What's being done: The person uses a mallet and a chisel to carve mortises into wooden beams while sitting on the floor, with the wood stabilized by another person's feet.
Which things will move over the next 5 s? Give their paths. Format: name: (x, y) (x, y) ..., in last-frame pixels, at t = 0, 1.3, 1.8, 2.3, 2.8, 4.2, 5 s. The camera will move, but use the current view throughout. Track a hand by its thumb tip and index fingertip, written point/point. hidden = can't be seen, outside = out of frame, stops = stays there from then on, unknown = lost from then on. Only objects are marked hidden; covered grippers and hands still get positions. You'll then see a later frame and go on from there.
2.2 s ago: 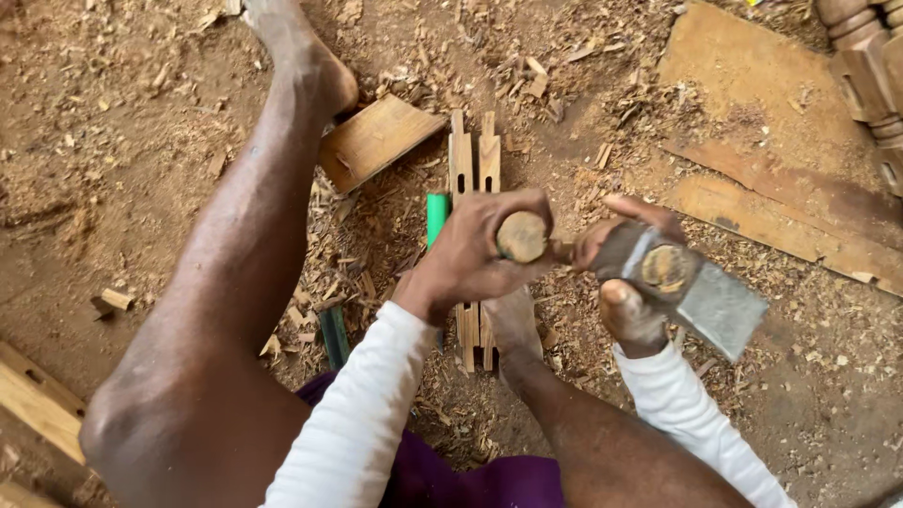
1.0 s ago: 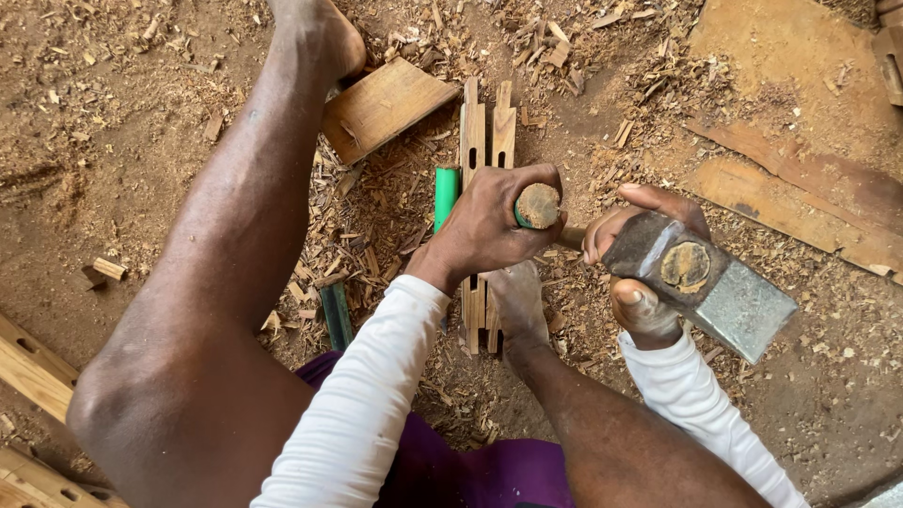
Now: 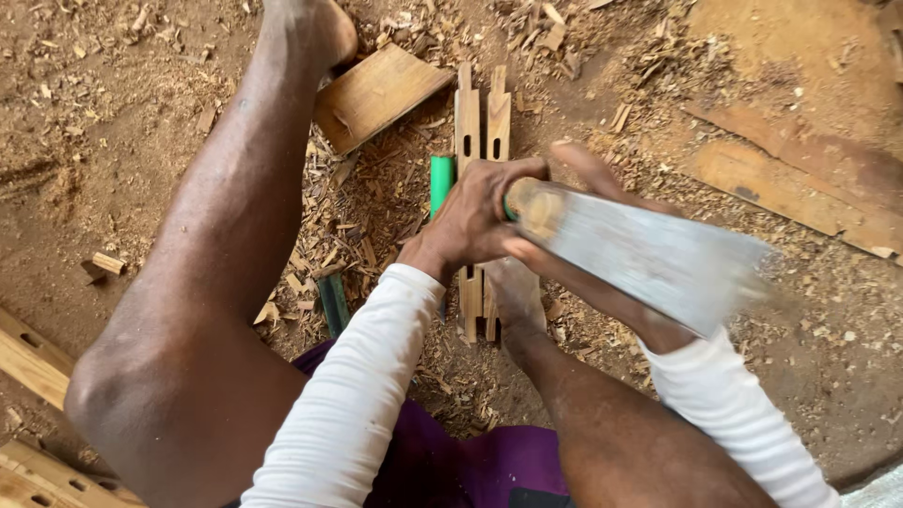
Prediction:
steel adze used as a mallet: (621, 251) (656, 287) (693, 264) (666, 254) (752, 323) (765, 293) (764, 300)
wide chisel with dark green handle: (516, 203) (490, 202) (475, 205) (489, 204) (524, 216) (431, 232) (447, 228)
left hand: (550, 229)/(542, 201) (520, 223)/(526, 195) (514, 208)/(500, 205) (524, 206)/(509, 207) (553, 232)/(524, 204) (481, 216)/(465, 220) (501, 217)/(478, 220)
right hand: (539, 262)/(572, 175) (533, 279)/(563, 197) (595, 242)/(624, 170) (587, 229)/(617, 161) (647, 244)/(680, 175) (694, 294)/(698, 226) (699, 303)/(701, 226)

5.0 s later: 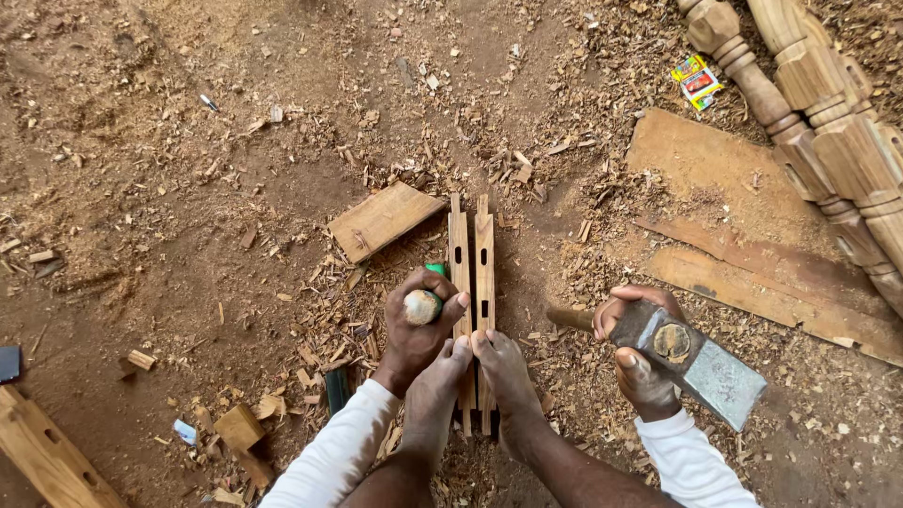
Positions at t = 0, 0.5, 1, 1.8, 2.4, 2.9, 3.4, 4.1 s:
steel adze used as a mallet: (673, 347) (677, 343) (666, 337) (513, 337) (530, 341) (521, 323) (560, 346) (522, 295)
left hand: (467, 297)/(448, 300) (467, 295)/(448, 298) (472, 303)/(459, 307) (474, 312)/(476, 298) (461, 289)/(473, 288) (458, 296)/(465, 277) (482, 303)/(480, 277) (486, 314)/(475, 272)
right hand: (620, 352)/(620, 294) (483, 331)/(488, 328) (508, 331)/(520, 314) (448, 336)/(443, 248) (458, 331)/(460, 255) (467, 333)/(462, 267) (473, 345)/(474, 284) (462, 321)/(470, 279)

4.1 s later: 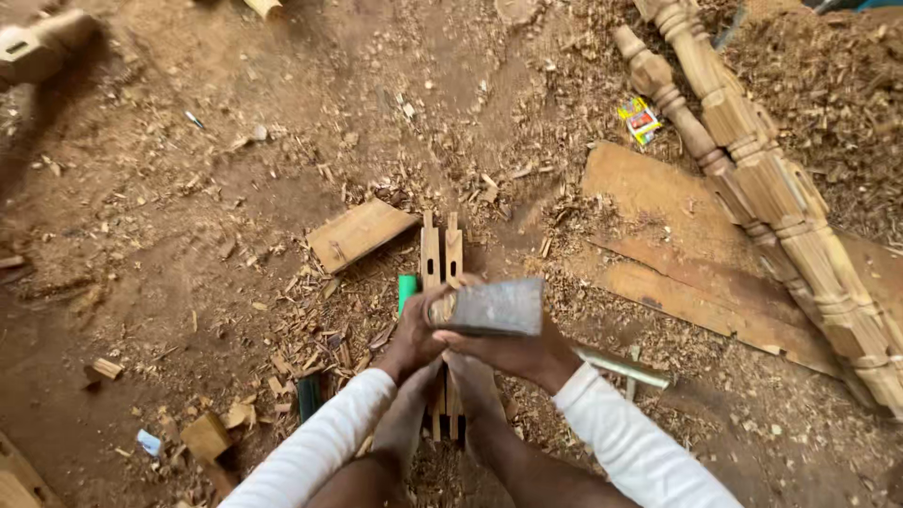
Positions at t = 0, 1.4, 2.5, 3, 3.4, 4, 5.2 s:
steel adze used as a mallet: (497, 310) (535, 318) (534, 337) (594, 315) (588, 322) (578, 314) (574, 315)
wide chisel with dark green handle: hidden (426, 285) (435, 295) (352, 298) (349, 287) stops
narrow chisel with bright green handle: (406, 299) (406, 299) (406, 299) (406, 299) (407, 307) (396, 218) (434, 267)
left hand: (463, 332)/(453, 292) (460, 308)/(445, 293) (458, 314)/(451, 306) (401, 286)/(386, 254) (413, 312)/(393, 288) (421, 214)/(413, 214) (472, 278)/(456, 285)
right hand: (442, 335)/(449, 296) (457, 330)/(470, 251) (463, 346)/(468, 302) (527, 317)/(536, 269) (520, 319)/(530, 270) (510, 318)/(523, 268) (504, 317)/(519, 259)

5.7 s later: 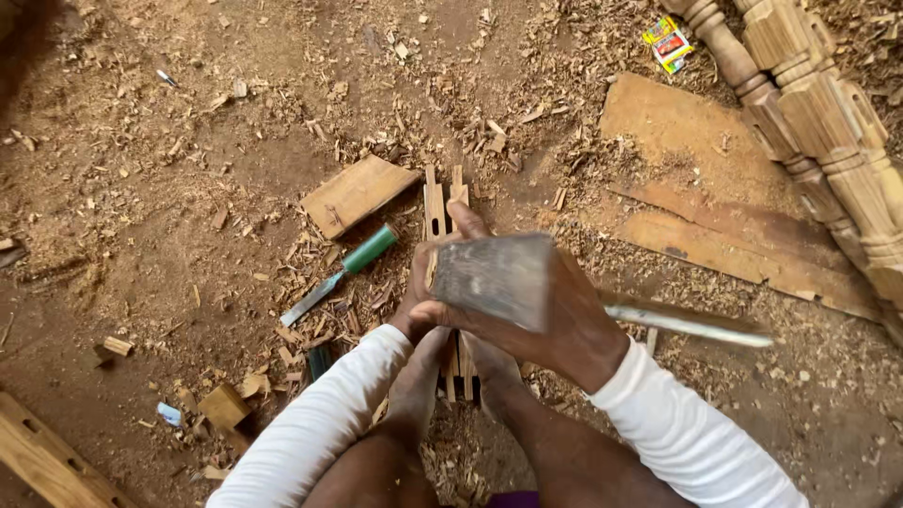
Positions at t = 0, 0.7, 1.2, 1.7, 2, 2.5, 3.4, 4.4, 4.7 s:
steel adze used as a mallet: (508, 282) (499, 284) (509, 274) (502, 282) (568, 300) (579, 311) (564, 312) (545, 304) (568, 294)
narrow chisel with bright green handle: hidden hidden hidden hidden (447, 231) (457, 240) (446, 257) (439, 271) (434, 252)
left hand: (443, 295)/(444, 242) (472, 306)/(446, 243) (474, 292)/(457, 239) (476, 281)/(469, 255) (470, 238)/(464, 239) (469, 252)/(451, 259) (477, 262)/(467, 266) (475, 280)/(477, 254) (473, 253)/(463, 252)
right hand: (413, 319)/(425, 220) (436, 325)/(446, 255) (449, 317)/(459, 267) (442, 316)/(454, 265) (492, 319)/(506, 233) (498, 314)/(521, 246) (487, 328)/(499, 246) (453, 319)/(472, 223) (489, 314)/(506, 233)

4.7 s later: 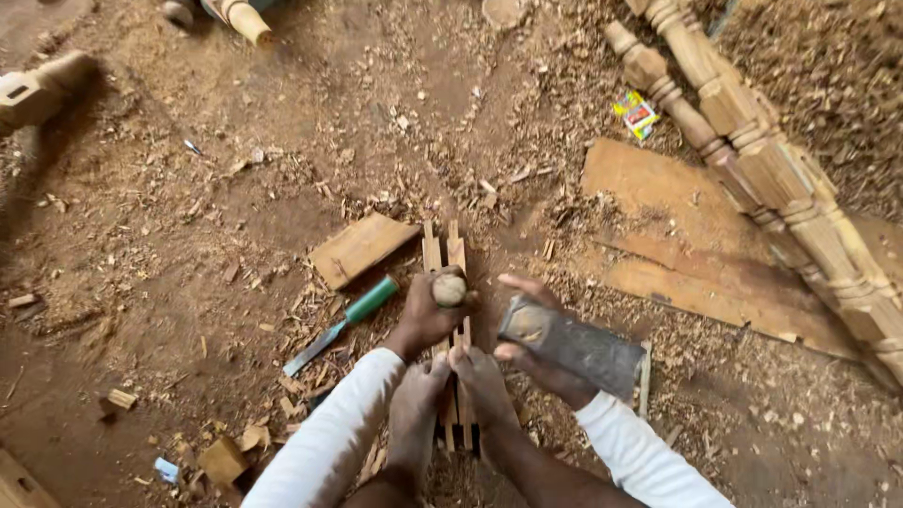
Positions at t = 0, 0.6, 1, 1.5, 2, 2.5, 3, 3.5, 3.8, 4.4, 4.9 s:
steel adze used as a mallet: (564, 343) (596, 334) (596, 330) (598, 328) (599, 323) (525, 377) (537, 365) (512, 347) (539, 362) (533, 347) (602, 349)
narrow chisel with bright green handle: (449, 295) (437, 320) (470, 333) (475, 389) (470, 376) (454, 359) (451, 330) (445, 315) (450, 310) (455, 358) (442, 285)
left hand: (479, 307)/(470, 306) (469, 317)/(459, 320) (470, 348)/(478, 316) (512, 454)/(507, 431) (497, 435)/(505, 415) (480, 387)/(491, 366) (473, 360)/(478, 321) (473, 344)/(477, 314) (470, 341)/(477, 309) (476, 357)/(483, 337) (477, 280)/(467, 281)
right hand: (494, 360)/(508, 287) (536, 341)/(538, 285) (536, 339)/(540, 283) (542, 338)/(543, 283) (546, 332)/(545, 278) (474, 391)/(467, 319) (470, 353)/(472, 282) (459, 366)/(461, 285) (466, 363)/(477, 288) (474, 358)/(466, 292) (527, 364)/(528, 296)

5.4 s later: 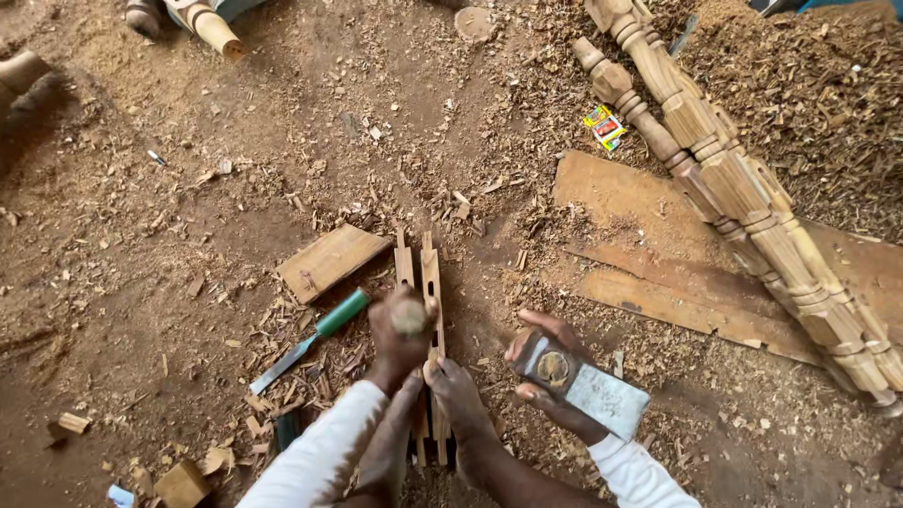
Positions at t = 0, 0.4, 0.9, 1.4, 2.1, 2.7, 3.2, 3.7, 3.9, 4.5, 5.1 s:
steel adze used as a mallet: (574, 381) (574, 377) (563, 391) (571, 369) (570, 371) (562, 375) (556, 377) (553, 365) (558, 367) (557, 380) (550, 373)
narrow chisel with bright green handle: (409, 320) (410, 293) (406, 266) (411, 247) (367, 344) (386, 260) (390, 299) (430, 373) (433, 411) (339, 292) (400, 326)
left hand: (441, 293)/(428, 294) (438, 268)/(430, 282) (424, 219)/(419, 225) (424, 201)/(419, 206) (405, 331)/(408, 342) (420, 251)/(404, 219) (425, 283)/(411, 302) (460, 373)/(454, 365) (453, 445)/(463, 436) (397, 299)/(380, 291) (440, 318)/(428, 322)
right hand: (502, 390)/(508, 317) (503, 395)/(514, 321) (498, 407)/(508, 326) (510, 390)/(515, 317) (509, 385)/(518, 315) (495, 389)/(509, 318) (490, 390)/(504, 318) (489, 381)/(503, 308) (491, 383)/(506, 310) (489, 394)/(504, 326) (484, 382)/(500, 310)

